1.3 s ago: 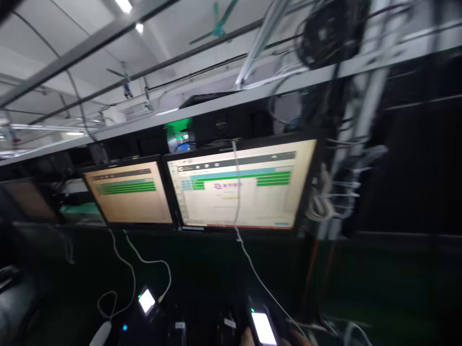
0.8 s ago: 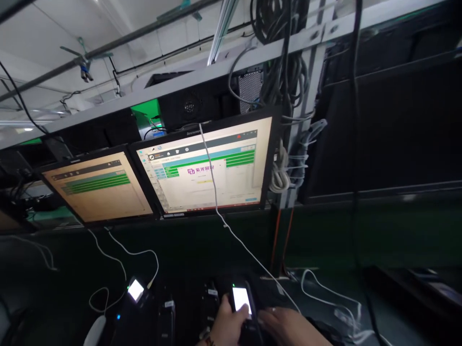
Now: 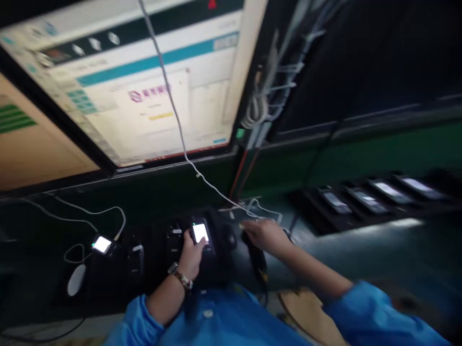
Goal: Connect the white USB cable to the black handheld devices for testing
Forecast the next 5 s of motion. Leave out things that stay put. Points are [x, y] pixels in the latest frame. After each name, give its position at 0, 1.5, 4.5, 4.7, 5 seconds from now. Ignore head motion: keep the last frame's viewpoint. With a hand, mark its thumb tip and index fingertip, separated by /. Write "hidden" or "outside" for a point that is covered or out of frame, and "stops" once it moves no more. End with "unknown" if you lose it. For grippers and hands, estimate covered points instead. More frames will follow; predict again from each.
black handheld device: [174, 242] [176, 242] [157, 263] [155, 264] [152, 264]
black barcode scanner: [256, 255] [252, 242] hidden [253, 230] [252, 229]
long white USB cable: [196, 173] [202, 181] stops
left hand: [207, 238]/[198, 229] [182, 258]/[171, 242] [154, 254]/[160, 244] [153, 255]/[157, 244] [150, 256]/[155, 246]
right hand: [247, 229]/[244, 230] [254, 256]/[256, 243] unknown

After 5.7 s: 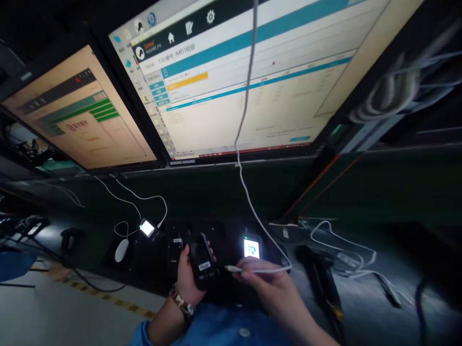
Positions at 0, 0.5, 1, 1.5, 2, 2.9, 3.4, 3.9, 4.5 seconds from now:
black handheld device: [201, 260] [194, 266] [197, 262] [211, 240] [213, 236] stops
black handheld device: [149, 230] [149, 230] [149, 230] [149, 230] [146, 238] [135, 247] [148, 251] stops
black barcode scanner with blue light: hidden hidden hidden [136, 252] [136, 252] [136, 252] [136, 252] [129, 244] [161, 264]
long white USB cable: [239, 166] [222, 169] [220, 171] [237, 168] stops
white USB cable: [147, 198] [147, 198] [147, 198] [147, 198] [147, 198] [139, 195] [132, 208] [141, 207] [157, 201]
left hand: [189, 243]/[205, 244] [181, 250]/[200, 258] [188, 247]/[194, 248] [208, 230]/[207, 223] [153, 250]/[150, 242] [134, 244]/[140, 240] [129, 249]/[132, 246] [131, 247]/[130, 252] [172, 265]/[168, 276]
right hand: [246, 269]/[245, 273] [215, 271]/[216, 277] [214, 265]/[217, 270] [225, 274]/[222, 256] [173, 247]/[164, 243] [152, 226]/[150, 228] [163, 231]/[158, 229] [175, 229]/[172, 225] [193, 234]/[185, 230]

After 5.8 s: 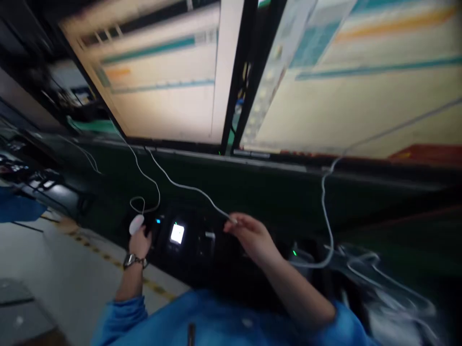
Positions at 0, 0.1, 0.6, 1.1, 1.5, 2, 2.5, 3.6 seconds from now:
black handheld device: [207, 244] [207, 244] [200, 244] [186, 258] [182, 256] [188, 239] [189, 233] [194, 239]
white USB cable: [186, 187] [190, 195] [207, 189] [201, 198] [197, 195] [201, 190] [200, 185] [206, 185]
left hand: [153, 233]/[152, 233] [162, 241]/[162, 238] [213, 255]/[197, 233] [179, 257]/[184, 243] [180, 253]/[181, 241] [189, 237]/[185, 228] [190, 227]/[188, 221] [198, 232]/[192, 224]
right hand: [232, 229]/[231, 223] [237, 224]/[231, 220] [239, 236]/[235, 234] [211, 262]/[208, 256] [202, 261]/[203, 257] [206, 245]/[208, 246] [240, 233]/[243, 228] [220, 240]/[216, 243]

